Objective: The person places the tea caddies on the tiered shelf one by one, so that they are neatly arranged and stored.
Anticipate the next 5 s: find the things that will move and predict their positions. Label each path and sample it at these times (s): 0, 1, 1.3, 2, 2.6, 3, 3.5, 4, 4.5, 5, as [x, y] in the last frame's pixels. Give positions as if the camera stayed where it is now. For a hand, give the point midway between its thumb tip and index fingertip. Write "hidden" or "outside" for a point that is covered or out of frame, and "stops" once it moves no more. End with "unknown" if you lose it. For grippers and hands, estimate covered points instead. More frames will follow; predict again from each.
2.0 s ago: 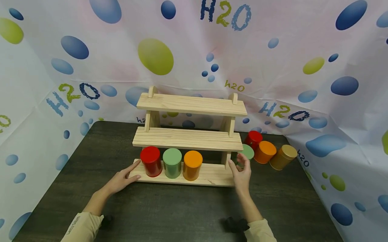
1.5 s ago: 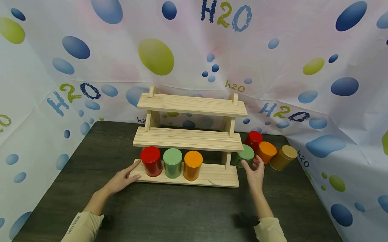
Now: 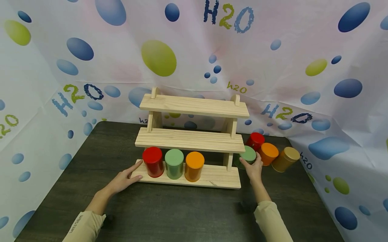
wide green tea caddy: [247, 157] [250, 157] [254, 154] [258, 148] [244, 137] [222, 136] [205, 134] [189, 129] [175, 129] [168, 129]
right hand: [249, 156] [255, 156] [260, 153] [262, 147] [247, 135] [225, 133] [207, 130] [191, 124] [177, 123] [169, 124]

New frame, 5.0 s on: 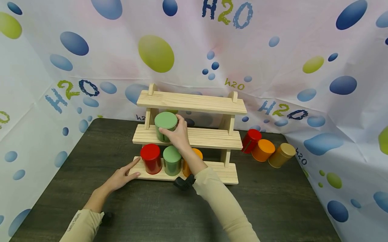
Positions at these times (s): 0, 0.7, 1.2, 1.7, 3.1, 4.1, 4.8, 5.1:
wide green tea caddy: [166, 126] [160, 125] stops
right hand: [167, 121] [161, 121] [158, 120] [165, 119] [209, 126] [264, 145] [266, 149] [264, 153]

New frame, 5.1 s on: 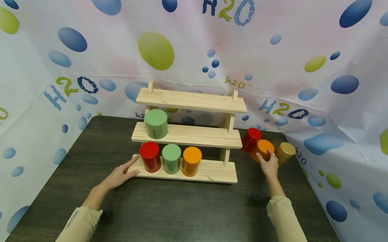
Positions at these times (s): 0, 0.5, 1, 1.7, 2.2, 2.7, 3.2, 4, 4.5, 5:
wide orange tea caddy: [263, 150] [254, 158] [255, 157] [257, 154] [259, 145] [257, 138] [245, 132] [214, 127] [197, 126] [185, 125]
right hand: [264, 153] [259, 158] [260, 156] [261, 152] [264, 143] [261, 135] [249, 129] [216, 123] [198, 121] [187, 121]

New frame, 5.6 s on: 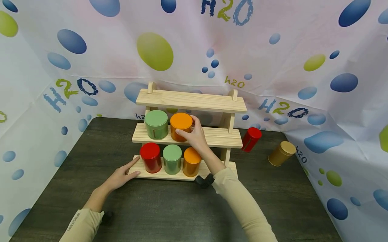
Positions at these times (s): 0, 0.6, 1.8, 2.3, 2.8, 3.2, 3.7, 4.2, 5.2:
right hand: [183, 123] [182, 123] [200, 125] [213, 128] [227, 131] [238, 133] [249, 137] [254, 140] [257, 137]

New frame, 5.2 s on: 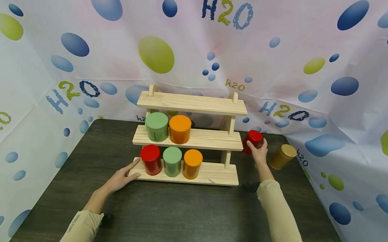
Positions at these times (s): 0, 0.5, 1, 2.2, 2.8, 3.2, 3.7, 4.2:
tall red tea caddy: [252, 142] [252, 142] [252, 142] [253, 146] [263, 134] [264, 122] [250, 108] [224, 96]
right hand: [257, 140] [258, 138] [257, 138] [258, 142] [269, 128] [270, 116] [256, 100] [229, 87]

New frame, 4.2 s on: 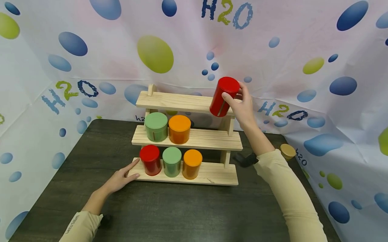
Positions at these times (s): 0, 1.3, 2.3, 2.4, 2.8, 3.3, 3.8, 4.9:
tall red tea caddy: [224, 96] [170, 88] [161, 87] [161, 87] [158, 86] stops
right hand: [228, 87] [170, 77] [161, 76] [161, 76] [162, 79] [164, 80] [182, 85] [210, 106]

